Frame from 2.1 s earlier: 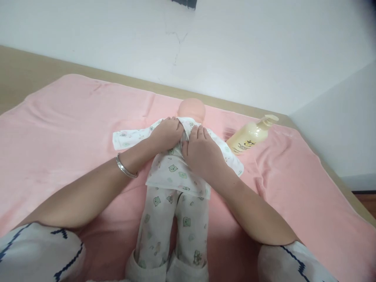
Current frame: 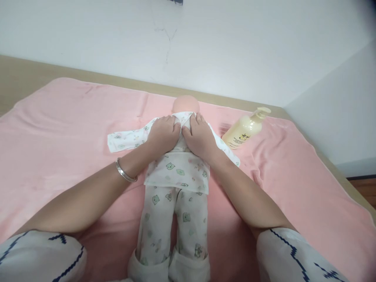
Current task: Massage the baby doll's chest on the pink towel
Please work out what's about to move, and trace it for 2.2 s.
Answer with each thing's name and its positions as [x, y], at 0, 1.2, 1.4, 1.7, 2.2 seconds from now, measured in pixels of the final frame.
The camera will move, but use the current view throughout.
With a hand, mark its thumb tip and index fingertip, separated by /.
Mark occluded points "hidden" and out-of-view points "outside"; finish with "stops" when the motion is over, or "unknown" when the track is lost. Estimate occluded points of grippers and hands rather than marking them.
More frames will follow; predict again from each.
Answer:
left hand: [175, 123]/[176, 130] [174, 123]/[175, 133] [173, 130]/[174, 135] [171, 130]/[173, 139] [174, 122]/[172, 130]
right hand: [186, 126]/[192, 115] [180, 137]/[186, 121] [184, 131]/[189, 118] [181, 134]/[188, 120] [185, 126]/[188, 113]

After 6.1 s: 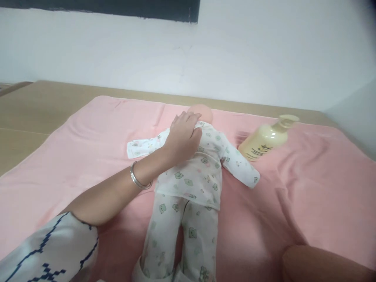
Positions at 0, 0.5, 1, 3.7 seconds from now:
left hand: [195, 127]/[202, 118] [277, 76]/[300, 88] [231, 99]/[255, 116] unknown

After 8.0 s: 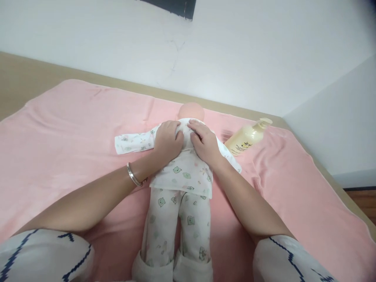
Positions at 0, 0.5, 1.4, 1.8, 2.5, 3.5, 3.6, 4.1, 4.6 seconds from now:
left hand: [178, 131]/[181, 127] [178, 130]/[183, 131] [178, 130]/[182, 134] [178, 130]/[183, 127] [187, 137]/[187, 130] [181, 130]/[180, 137] [182, 133]/[181, 139] [182, 131]/[179, 139] [186, 136]/[188, 143]
right hand: [193, 133]/[186, 124] [188, 135]/[185, 123] [179, 148]/[184, 131] [189, 136]/[194, 123] [191, 132]/[199, 122] [191, 139]/[193, 139] [193, 134]/[194, 137] [191, 140]/[197, 146] [194, 131]/[195, 128]

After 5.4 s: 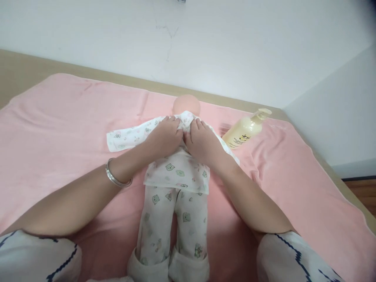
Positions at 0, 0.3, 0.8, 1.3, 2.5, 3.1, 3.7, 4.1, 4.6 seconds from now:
left hand: [178, 130]/[179, 137] [175, 130]/[177, 138] [173, 122]/[172, 130] [175, 123]/[177, 127] [178, 123]/[180, 128] [175, 119]/[177, 128] [174, 123]/[176, 130] [179, 132]/[182, 131] [173, 122]/[175, 129]
right hand: [186, 132]/[191, 124] [185, 133]/[189, 121] [180, 142]/[185, 124] [185, 129]/[191, 118] [183, 137]/[190, 123] [182, 138]/[188, 123] [182, 138]/[188, 121] [187, 132]/[193, 120] [187, 125]/[193, 117]

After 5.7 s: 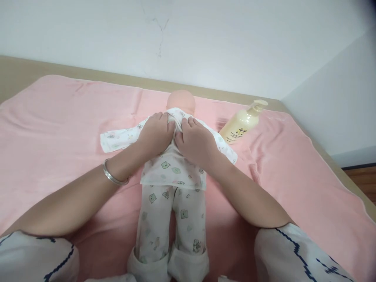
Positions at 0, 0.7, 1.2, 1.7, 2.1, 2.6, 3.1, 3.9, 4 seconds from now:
left hand: [171, 124]/[172, 131] [172, 129]/[174, 132] [168, 121]/[169, 131] [172, 127]/[175, 131] [170, 124]/[174, 127] [171, 123]/[174, 124] [175, 130]/[178, 126] [172, 129]/[176, 132] [169, 124]/[172, 132]
right hand: [180, 130]/[183, 121] [185, 123]/[189, 115] [178, 133]/[184, 119] [181, 128]/[186, 116] [181, 127]/[184, 116] [183, 124]/[186, 113] [184, 124]/[188, 112] [183, 125]/[189, 114] [179, 132]/[185, 117]

